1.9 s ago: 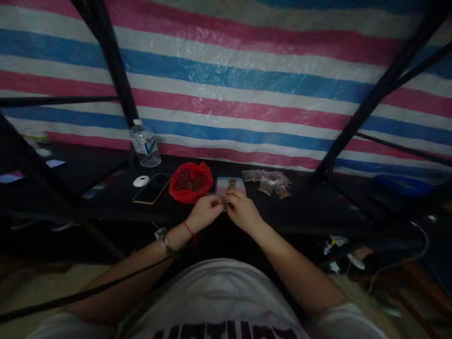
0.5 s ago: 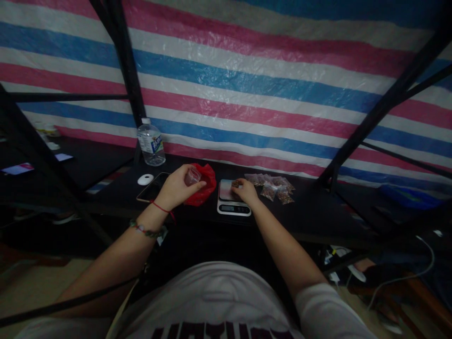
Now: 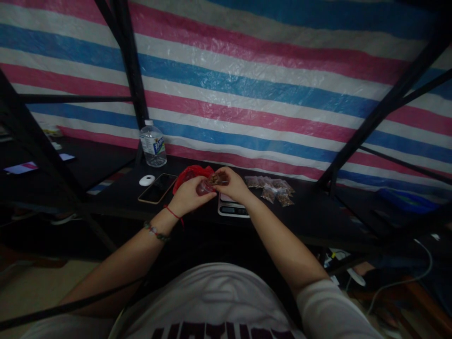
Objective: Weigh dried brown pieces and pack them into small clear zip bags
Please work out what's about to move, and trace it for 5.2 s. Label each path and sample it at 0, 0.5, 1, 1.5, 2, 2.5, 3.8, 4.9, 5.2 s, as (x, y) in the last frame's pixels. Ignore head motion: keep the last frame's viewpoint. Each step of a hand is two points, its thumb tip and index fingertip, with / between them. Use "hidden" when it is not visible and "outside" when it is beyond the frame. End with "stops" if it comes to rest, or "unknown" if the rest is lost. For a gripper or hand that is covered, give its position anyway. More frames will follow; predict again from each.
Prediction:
small clear zip bag: (204, 187) (205, 180) (166, 175) (191, 185) (189, 187) (190, 189) (189, 189) (191, 192) (191, 187)
left hand: (216, 194)/(210, 182) (211, 186)/(206, 178) (178, 176)/(171, 175) (194, 188)/(193, 187) (192, 191)/(191, 191) (194, 193)/(193, 194) (193, 194)/(194, 193) (196, 198)/(195, 198) (196, 191)/(197, 190)
right hand: (214, 188)/(213, 174) (211, 183)/(209, 157) (205, 183)/(201, 177) (201, 178)/(200, 179) (203, 186)/(200, 187) (202, 193)/(199, 192) (199, 193)/(198, 194) (201, 197)/(198, 197) (200, 196)/(196, 191)

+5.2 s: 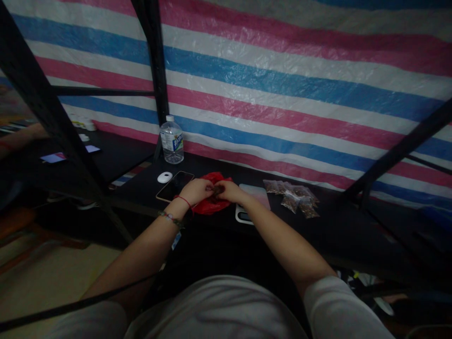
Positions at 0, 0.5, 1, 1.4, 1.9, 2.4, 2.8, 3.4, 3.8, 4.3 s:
small clear zip bag: (208, 188) (207, 183) (207, 180) (204, 177) (221, 189) (249, 231) (254, 215) (256, 212) (247, 223) (233, 220)
bunch of dried brown pieces: (218, 191) (224, 185) (222, 186) (240, 187) (255, 194) (260, 197) (260, 197) (260, 197) (260, 197) (255, 196)
left hand: (214, 192)/(215, 192) (214, 185)/(215, 185) (217, 182)/(217, 180) (215, 180)/(211, 170) (233, 194)/(228, 179) (253, 238)/(259, 215) (247, 223)/(247, 209) (243, 207)/(243, 198) (258, 242)/(259, 213) (242, 203)/(245, 205)
right hand: (218, 198)/(213, 192) (222, 192)/(220, 183) (217, 193)/(218, 183) (235, 192)/(237, 183) (254, 197)/(260, 186) (250, 230)/(250, 238) (265, 218)/(255, 212) (267, 219)/(259, 205) (251, 229)/(246, 226) (254, 195)/(256, 183)

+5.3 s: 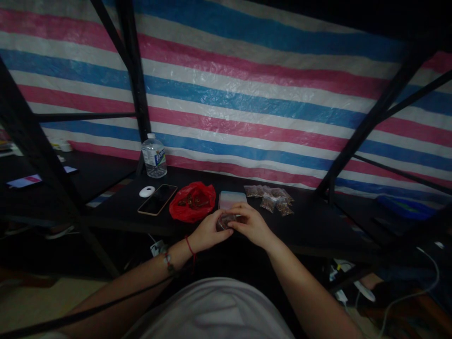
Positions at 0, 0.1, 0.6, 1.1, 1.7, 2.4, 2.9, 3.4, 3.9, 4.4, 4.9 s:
small clear zip bag: (225, 221) (227, 220) (216, 213) (209, 226) (226, 229) (228, 220) (227, 221) (228, 218) (229, 220) (232, 221) (226, 222)
left hand: (232, 231)/(231, 218) (232, 231)/(231, 218) (226, 217)/(223, 211) (216, 209)/(223, 210) (227, 226)/(235, 226) (233, 230)/(234, 224) (227, 214)/(226, 213) (222, 210)/(220, 211) stops
right hand: (229, 224)/(226, 213) (230, 223)/(225, 208) (235, 217)/(231, 196) (237, 201)/(240, 187) (234, 220)/(232, 223) (237, 210)/(236, 213) (234, 212)/(234, 213) (235, 211)/(235, 213) (232, 214)/(232, 214) stops

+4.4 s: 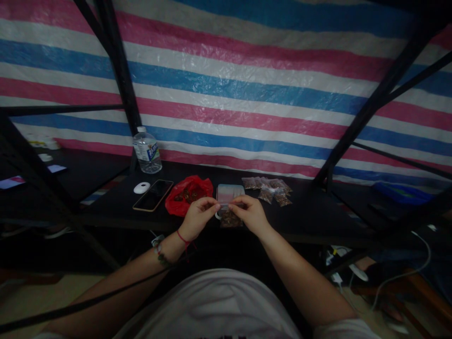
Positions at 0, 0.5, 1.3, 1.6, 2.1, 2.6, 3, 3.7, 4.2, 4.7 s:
small clear zip bag: (229, 215) (223, 216) (222, 215) (224, 216) (225, 220) (224, 213) (230, 203) (247, 180) (256, 189) (253, 192)
right hand: (229, 206)/(229, 206) (226, 208)/(226, 208) (228, 207)/(228, 208) (228, 208)/(227, 208) (225, 211)/(224, 212) (231, 204)/(232, 206) (237, 199)/(240, 201) (248, 191)/(247, 190) (259, 196)/(261, 192) (271, 200)/(266, 196)

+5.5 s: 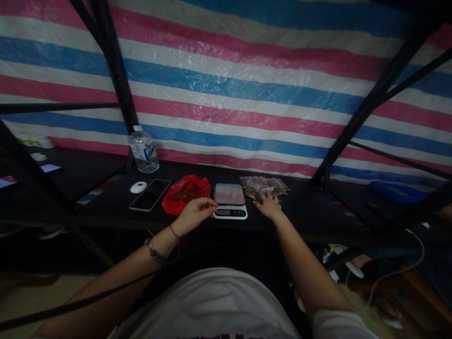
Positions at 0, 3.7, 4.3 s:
left hand: (218, 209)/(218, 208) (217, 211)/(218, 211) (201, 204)/(202, 198)
right hand: (254, 201)/(259, 192) (277, 189)/(278, 186) (253, 205)/(255, 213)

